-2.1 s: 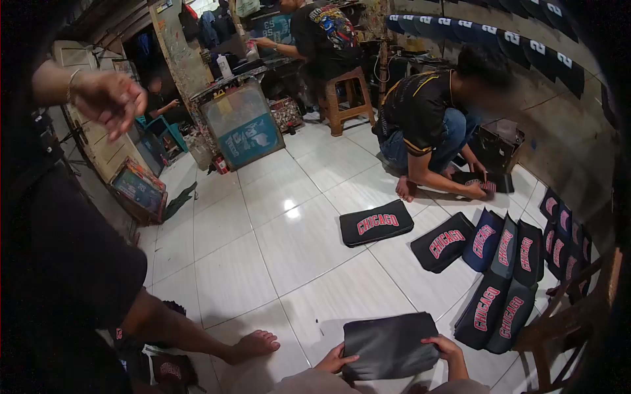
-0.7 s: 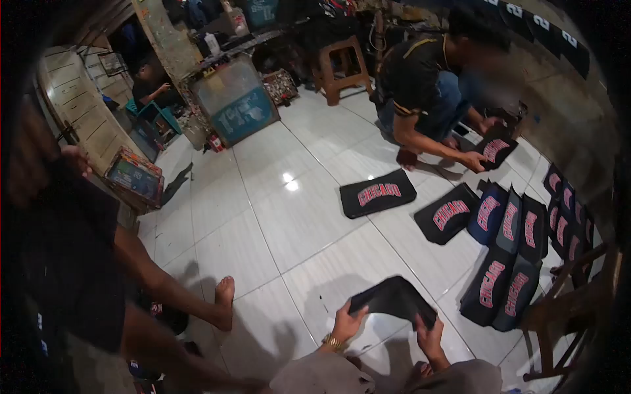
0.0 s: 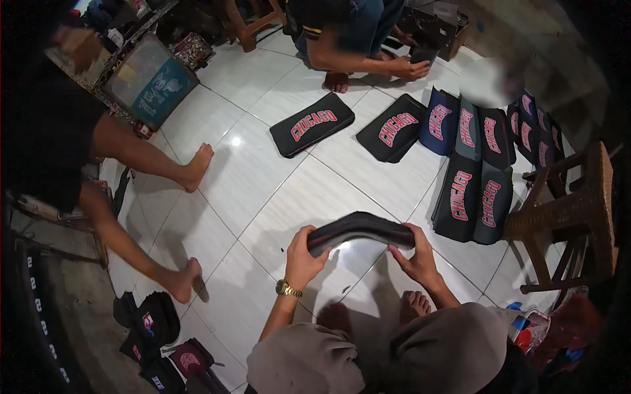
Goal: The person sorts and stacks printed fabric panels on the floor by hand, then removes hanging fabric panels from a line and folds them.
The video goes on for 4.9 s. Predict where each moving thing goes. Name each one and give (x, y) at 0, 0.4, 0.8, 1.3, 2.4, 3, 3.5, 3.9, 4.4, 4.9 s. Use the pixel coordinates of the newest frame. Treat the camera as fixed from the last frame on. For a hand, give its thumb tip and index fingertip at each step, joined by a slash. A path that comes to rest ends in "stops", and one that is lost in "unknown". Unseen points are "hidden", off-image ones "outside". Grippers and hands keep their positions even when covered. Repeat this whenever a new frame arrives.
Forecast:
stack of plain black fabric panels: (361, 227) (365, 232) (358, 222) (359, 221) (365, 230) (361, 251) (362, 229) (356, 251) (360, 246) (365, 252)
left hand: (327, 245)/(315, 227) (331, 243)/(327, 230) (335, 234)/(327, 218) (335, 233)/(328, 219) (342, 245)/(332, 233) (342, 255)/(330, 243) (342, 245)/(332, 228) (347, 252)/(340, 244) (351, 261)/(358, 265) (366, 263)/(349, 255)
right hand: (395, 242)/(406, 225) (392, 243)/(399, 225) (375, 230)/(377, 200) (381, 229)/(382, 209) (398, 237)/(375, 212) (390, 256)/(388, 236) (387, 238)/(388, 218) (377, 235)/(379, 210) (378, 265)/(372, 268) (385, 277)/(383, 264)

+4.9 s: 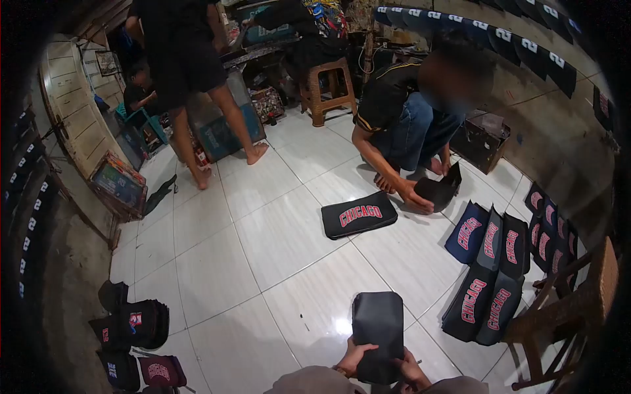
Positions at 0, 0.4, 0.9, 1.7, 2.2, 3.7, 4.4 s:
stack of plain black fabric panels: (378, 336) (375, 302) (380, 307) (354, 329) (366, 334) (373, 337) (375, 322)
left hand: (378, 344)/(362, 335) (394, 346)/(363, 317) (382, 334)/(364, 308) (379, 346)/(366, 319) (378, 353)/(368, 325) (332, 340)/(336, 332) (347, 331)/(338, 316)
right hand: (389, 360)/(391, 349) (375, 345)/(385, 325) (407, 336)/(406, 325) (334, 340)/(349, 280) (361, 338)/(378, 293) (406, 328)/(408, 326) (399, 340)/(413, 321)

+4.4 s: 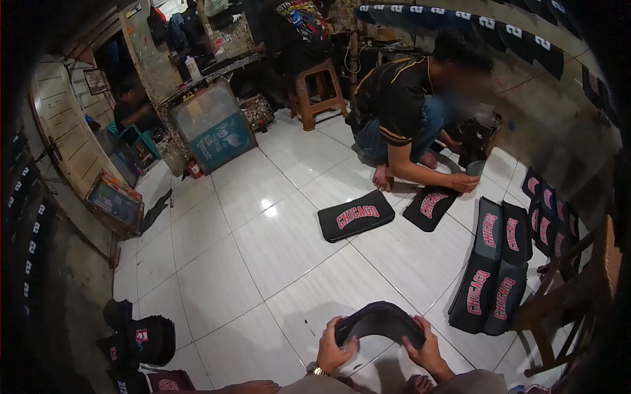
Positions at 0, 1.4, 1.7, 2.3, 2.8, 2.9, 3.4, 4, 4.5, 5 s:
stack of plain black fabric panels: (380, 322) (387, 329) (386, 335) (383, 339) (383, 338) (383, 339) (388, 309) (380, 320) (366, 334) (400, 347)
left hand: (353, 333)/(342, 319) (360, 340)/(364, 323) (372, 353)/(372, 344) (373, 355)/(378, 357) (370, 359)/(373, 350) (372, 358)/(369, 345) (393, 351)/(368, 323) (382, 345)/(363, 319) (380, 354)/(346, 321) (360, 359)/(345, 326)
right hand: (405, 338)/(418, 318) (410, 333)/(418, 317) (411, 318)/(421, 293) (396, 363)/(392, 359) (398, 359)/(392, 360) (401, 359)/(395, 360) (384, 357)/(395, 334) (420, 319)/(417, 308) (357, 346)/(364, 291) (427, 346)/(430, 337)

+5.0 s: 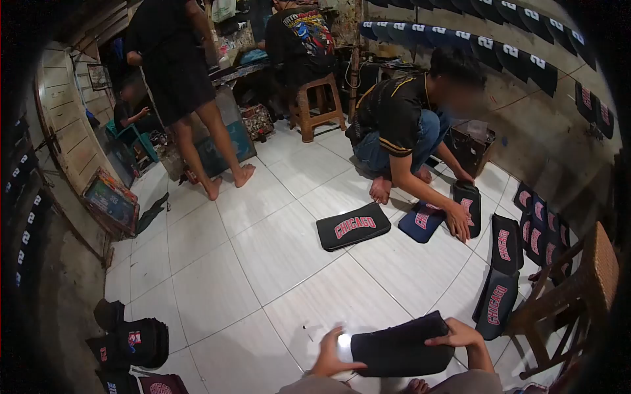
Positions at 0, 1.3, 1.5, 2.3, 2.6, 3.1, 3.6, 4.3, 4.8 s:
stack of plain black fabric panels: (401, 348) (383, 337) (381, 328) (363, 322) (366, 323) (377, 319) (388, 310) stops
gray-topped pile of CHICAGO panels: (496, 304) (496, 304) (496, 304) (496, 304) (496, 304) (497, 302) (471, 300) (459, 316) (454, 317)
black-topped pile of CHICAGO panels: (506, 244) (506, 244) (506, 244) (506, 244) (506, 244) (506, 244) (506, 244) (494, 260) (502, 243)
left hand: (361, 362)/(346, 329) (356, 343)/(354, 332) (351, 337)/(348, 332) (335, 310)/(322, 297) (343, 319)/(333, 311) (372, 325)/(359, 318) (453, 306)/(444, 300) (458, 310)/(457, 307) (450, 317)/(450, 313)
right hand: (426, 346)/(428, 338) (411, 352)/(410, 346) (412, 335)/(409, 329) (438, 376)/(443, 373) outside (509, 291)/(517, 289) (488, 299)/(491, 298) (507, 264)/(513, 274) (511, 245)/(513, 244)

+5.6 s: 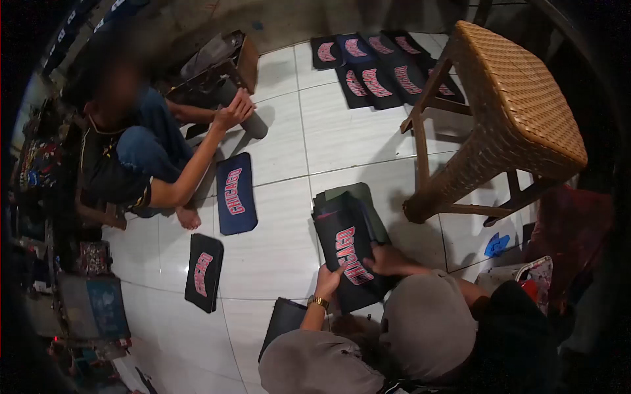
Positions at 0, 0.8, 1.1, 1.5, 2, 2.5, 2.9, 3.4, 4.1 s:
gray-topped pile of CHICAGO panels: (357, 205) (306, 162) (314, 132) (319, 114) (322, 113) (315, 113) stops
black-topped pile of CHICAGO panels: (349, 254) (305, 208) (308, 173) (315, 148) (319, 150) hidden hidden hidden hidden
black-topped bunch of CHICAGO panels: (378, 84) (378, 84) (378, 84) (372, 83) (353, 76) (316, 146) (319, 152) stops
loose bunch of black CHICAGO panels: (354, 85) (354, 85) (354, 85) (354, 85) (354, 85) (354, 85) (354, 85) (354, 85) (367, 83)
left hand: (346, 263)/(345, 261) (295, 215)/(295, 213) (301, 173)/(300, 173) (309, 146)/(309, 147) (311, 150)/(310, 151) (305, 160)/(309, 156) (301, 158)/(306, 159) (301, 144)/(308, 154) (308, 149)/(309, 154)
right hand: (367, 254)/(374, 248) (436, 163)/(446, 146) (382, 116)/(396, 100) (376, 104)/(379, 86) (354, 89)/(352, 84) (318, 155)/(323, 147) (329, 133)/(342, 127) (335, 120)/(343, 120) (344, 100)/(356, 86)

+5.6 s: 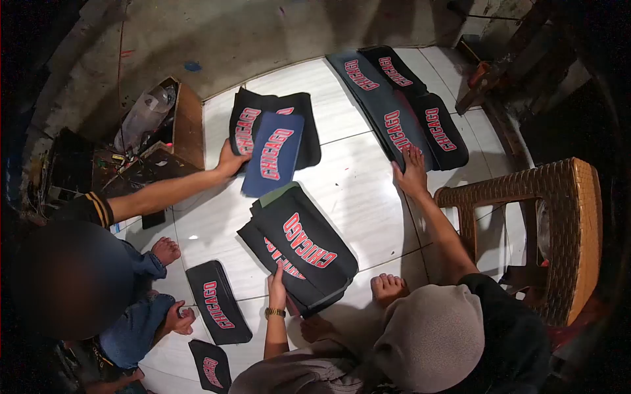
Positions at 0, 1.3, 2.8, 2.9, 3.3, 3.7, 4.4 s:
gray-topped pile of CHICAGO panels: (276, 195) (278, 195) (296, 202) (296, 202) (304, 199) stops
loose bunch of black CHICAGO panels: (305, 243) (307, 243) (319, 253) (319, 254) (279, 250) (279, 250) (269, 242)
gray and maroon CHICAGO panels: (399, 134) (398, 126) (353, 171) (342, 192) (323, 262) (321, 257) (311, 265)
gray and green CHICAGO panels: (360, 76) (360, 76) (357, 112) stops
left hand: (277, 262)/(288, 265) (289, 266)/(292, 268) (299, 275)/(297, 271) (299, 274)/(298, 271) (294, 272)/(297, 272) (288, 267)/(295, 272) (300, 276)/(299, 272)
right hand: (392, 165)/(405, 144) (402, 153)/(403, 144) (362, 221)/(363, 219) (349, 246)/(352, 246) (305, 298)/(306, 283) (340, 256)/(355, 253) (359, 133)/(381, 126)

